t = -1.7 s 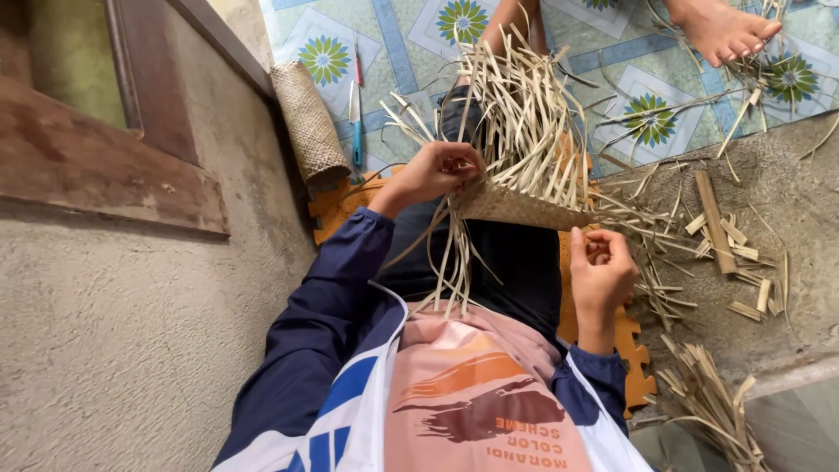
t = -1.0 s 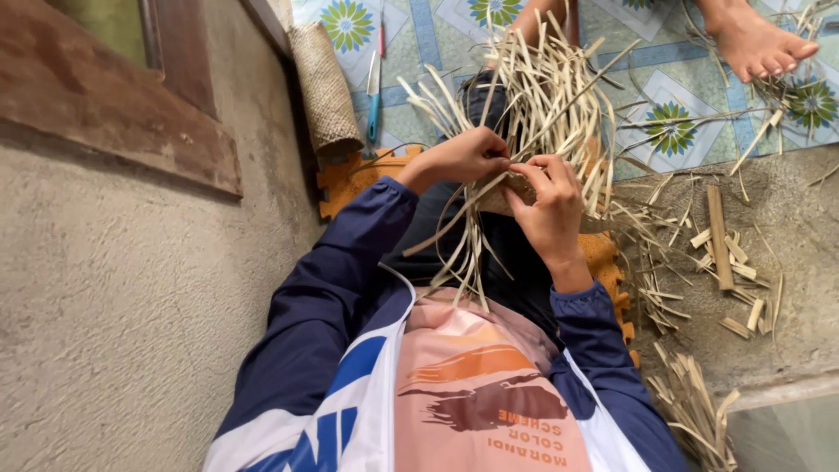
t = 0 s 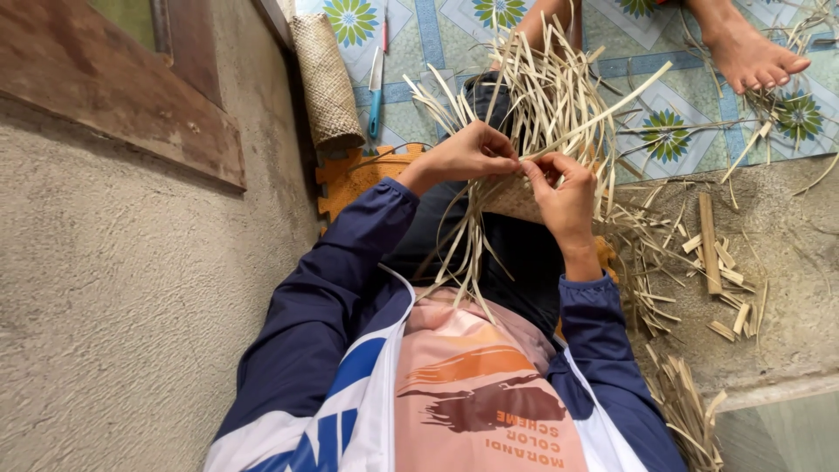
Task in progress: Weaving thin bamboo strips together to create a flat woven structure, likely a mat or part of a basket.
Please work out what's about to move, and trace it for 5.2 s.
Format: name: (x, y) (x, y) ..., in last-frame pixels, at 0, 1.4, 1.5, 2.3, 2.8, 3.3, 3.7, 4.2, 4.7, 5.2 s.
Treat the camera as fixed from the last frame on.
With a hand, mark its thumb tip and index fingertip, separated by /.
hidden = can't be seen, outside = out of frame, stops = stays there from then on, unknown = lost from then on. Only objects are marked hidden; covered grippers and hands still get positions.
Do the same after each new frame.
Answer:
unfinished woven bamboo basket with loose strips: (524, 173) (518, 176) (516, 178) (520, 178) (538, 180) (537, 184) (547, 185) stops
left hand: (508, 168)/(513, 172) (499, 204)/(478, 193) (492, 200)/(475, 195) (468, 227)/(454, 185) (517, 175)/(526, 177) (517, 180)/(519, 183) (511, 185)/(514, 186) (505, 183)/(515, 175) (520, 196)/(520, 187) (544, 186)/(545, 180)
right hand: (523, 163)/(527, 169) (517, 166)/(520, 173) (519, 166)/(522, 176) (532, 154)/(529, 160) (537, 159)/(539, 163) (529, 160)/(531, 164) (569, 149)/(577, 150) (562, 200)/(567, 195) (519, 193)/(539, 165) (563, 177)/(557, 174)

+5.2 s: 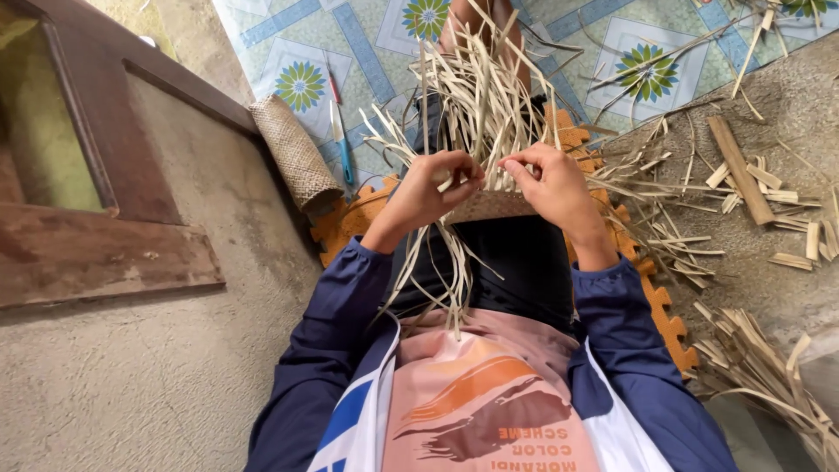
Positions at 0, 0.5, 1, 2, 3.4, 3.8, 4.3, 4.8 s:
left hand: (481, 186)/(479, 180) (483, 194)/(477, 188) (492, 190)/(482, 184) (504, 194)/(494, 196) (504, 189)/(497, 192) (514, 199)/(501, 206) (521, 197)/(515, 177) (507, 157)/(511, 148)
right hand: (509, 167)/(505, 165) (489, 169)/(491, 158) (518, 155)/(520, 149) (527, 156)/(540, 175) (550, 191)/(551, 192) (527, 198)/(527, 194) (546, 174)/(550, 173) (517, 151)/(523, 147)

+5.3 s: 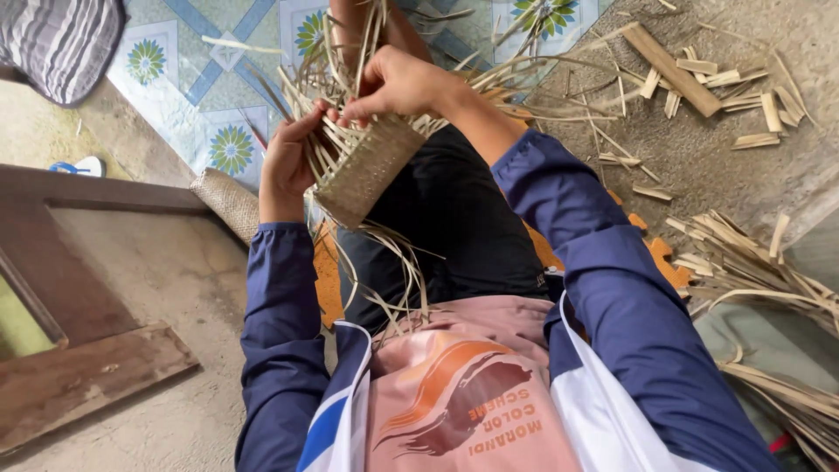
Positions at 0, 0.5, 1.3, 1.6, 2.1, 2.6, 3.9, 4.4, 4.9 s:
unfinished woven bamboo basket with loose strips: (363, 151) (352, 145) (355, 153) (366, 153) (381, 194) (401, 202) (394, 199) (385, 194) (390, 184)
left hand: (314, 110)/(324, 101) (315, 118)/(321, 107) (302, 105)/(309, 97) (319, 110)/(331, 112) (415, 183)/(411, 182) (428, 202)/(414, 196) (378, 228)/(370, 209) (391, 221)/(383, 208) (386, 214)/(372, 200)
right hand: (342, 122)/(343, 119) (325, 95)/(334, 97) (319, 107)/(319, 107) (434, 132)/(433, 116) (477, 200)/(476, 194) (445, 211)/(450, 205) (428, 216)/(424, 216) (406, 221)/(414, 209) (395, 197)/(397, 180)

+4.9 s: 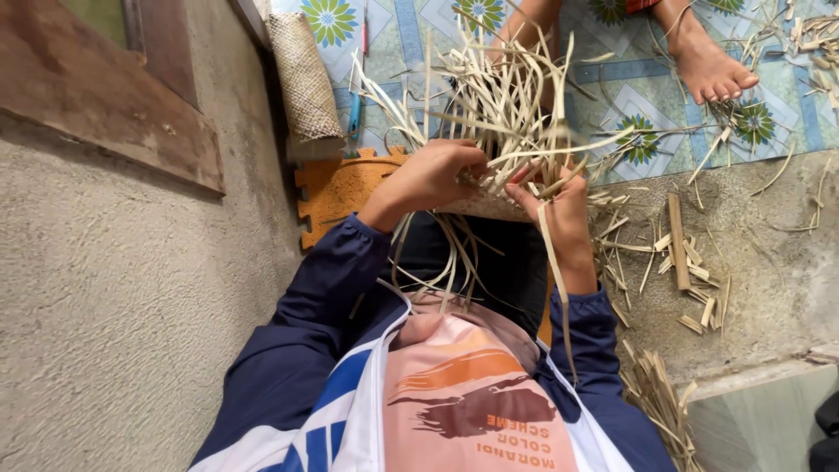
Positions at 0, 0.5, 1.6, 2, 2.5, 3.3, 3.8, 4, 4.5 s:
unfinished woven bamboo basket with loose strips: (501, 178) (504, 178) (516, 177) (521, 177) (509, 177) (517, 167) (522, 164) (523, 167) (518, 171)
left hand: (474, 199)/(475, 179) (487, 200)/(482, 185) (508, 169)/(510, 161) (502, 184)/(506, 170) (454, 197)/(459, 170) (476, 191)/(446, 129) (383, 196)/(388, 159) (459, 245)/(488, 169) (511, 165)/(510, 161)
right hand: (497, 191)/(511, 180) (505, 193)/(536, 175) (518, 174)/(532, 167) (516, 173)/(536, 161) (521, 166)/(539, 152) (548, 146)/(564, 139) (546, 148)/(561, 139) (540, 150)/(555, 142) (528, 159)/(545, 145)

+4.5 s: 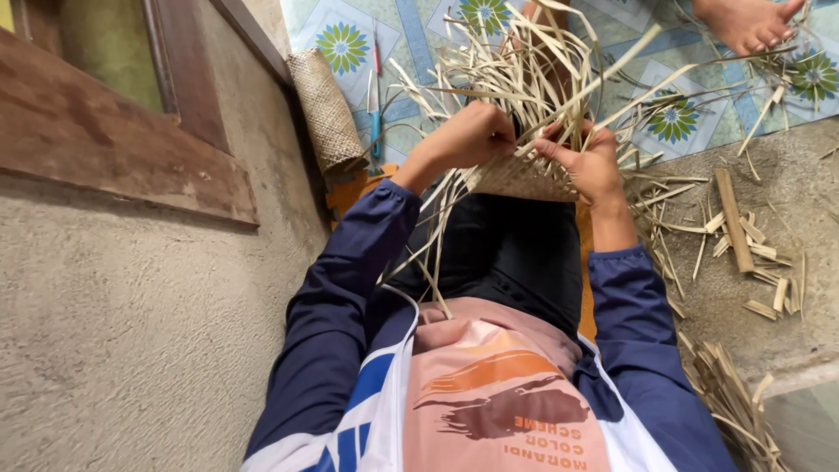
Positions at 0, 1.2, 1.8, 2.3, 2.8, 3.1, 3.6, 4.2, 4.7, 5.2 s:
unfinished woven bamboo basket with loose strips: (522, 157) (517, 159) (516, 162) (513, 163) (518, 165) (522, 165) (529, 166) (546, 162) (541, 165) (529, 163)
left hand: (513, 152)/(512, 148) (503, 152)/(513, 137) (500, 160)/(507, 153) (512, 149)/(512, 126) (497, 168)/(508, 171) (513, 167)/(515, 156) (502, 174)/(519, 135) (492, 230)/(515, 169) (519, 179)/(532, 133) (522, 157)/(531, 136)
right hand: (529, 143)/(546, 127) (522, 150)/(534, 140) (517, 153)/(532, 142) (514, 164)/(534, 151) (522, 145)/(541, 143) (526, 143)/(544, 144) (533, 139)/(549, 146) (554, 132)/(564, 140) (544, 139)/(557, 148) (522, 183)/(538, 161)

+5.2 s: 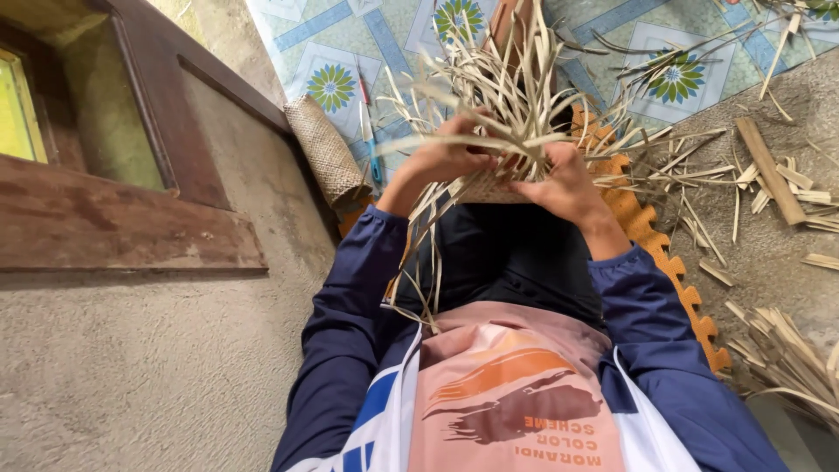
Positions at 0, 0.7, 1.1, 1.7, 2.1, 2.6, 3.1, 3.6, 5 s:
left hand: (496, 160)/(500, 138) (512, 78)/(497, 51) (477, 165)/(486, 160) (473, 164)/(474, 161) (500, 188)/(508, 145) (493, 174)/(495, 166) (514, 175)/(499, 161) (529, 179)/(494, 168) (540, 155)/(527, 165)
right hand: (496, 187)/(507, 162) (505, 190)/(503, 174) (493, 171)/(501, 161) (497, 165)/(502, 158) (510, 143)/(520, 148) (512, 185)/(520, 163) (514, 167)/(522, 157) (519, 176)/(528, 155) (518, 167)/(527, 159)

